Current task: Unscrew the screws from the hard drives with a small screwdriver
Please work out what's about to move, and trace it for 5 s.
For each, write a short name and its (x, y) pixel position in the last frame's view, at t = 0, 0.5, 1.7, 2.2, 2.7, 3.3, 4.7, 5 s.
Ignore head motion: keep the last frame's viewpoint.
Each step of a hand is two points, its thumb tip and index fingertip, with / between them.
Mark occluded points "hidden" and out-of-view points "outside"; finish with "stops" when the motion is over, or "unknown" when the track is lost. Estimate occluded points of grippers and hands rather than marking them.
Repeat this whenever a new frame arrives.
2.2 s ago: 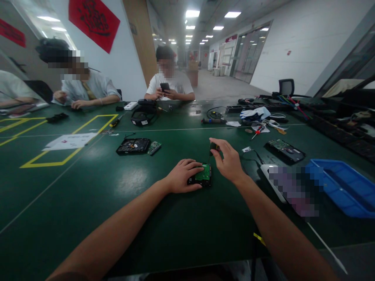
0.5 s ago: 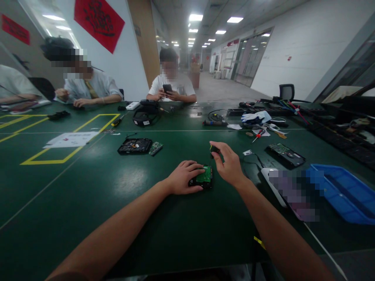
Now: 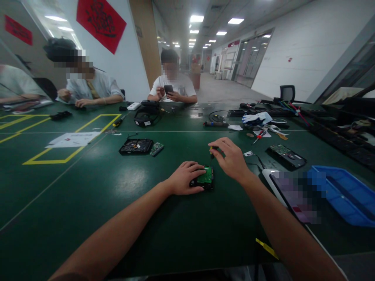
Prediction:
small black and yellow screwdriver: (212, 151) (215, 152) (219, 152) (209, 143) (206, 138) (206, 139) stops
left hand: (203, 191)/(208, 172) (202, 191)/(207, 172) (203, 191)/(207, 172) (200, 183)/(203, 165) (199, 177)/(202, 161) stops
right hand: (213, 150)/(208, 146) (215, 152)/(214, 144) (217, 154)/(216, 142) (210, 145)/(207, 137) (207, 138)/(201, 132) (206, 136)/(202, 133) (203, 138)/(203, 137) (203, 137)/(202, 136)

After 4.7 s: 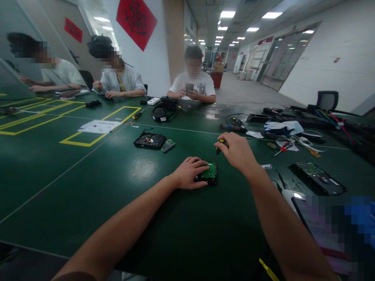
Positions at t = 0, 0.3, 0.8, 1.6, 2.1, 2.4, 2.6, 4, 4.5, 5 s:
right hand: (217, 143)/(217, 142) (217, 142)/(216, 141) (222, 144)/(216, 141) (222, 144)/(214, 139) (217, 142)/(221, 141) (220, 143)/(215, 140) (223, 143)/(215, 140) (221, 144)/(219, 142) (225, 146)/(218, 143) (218, 144)/(219, 144)

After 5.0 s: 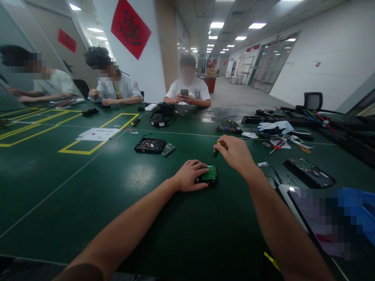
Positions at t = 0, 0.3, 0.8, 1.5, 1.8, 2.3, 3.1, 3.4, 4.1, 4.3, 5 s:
right hand: (217, 145)/(217, 145) (220, 145)/(216, 142) (220, 144)/(216, 142) (220, 145)/(213, 141) (216, 144)/(217, 142) (219, 143)/(216, 141) (217, 144)/(219, 143) (220, 144)/(216, 141) (219, 144)/(216, 142) (224, 144)/(215, 142) (220, 145)/(215, 142)

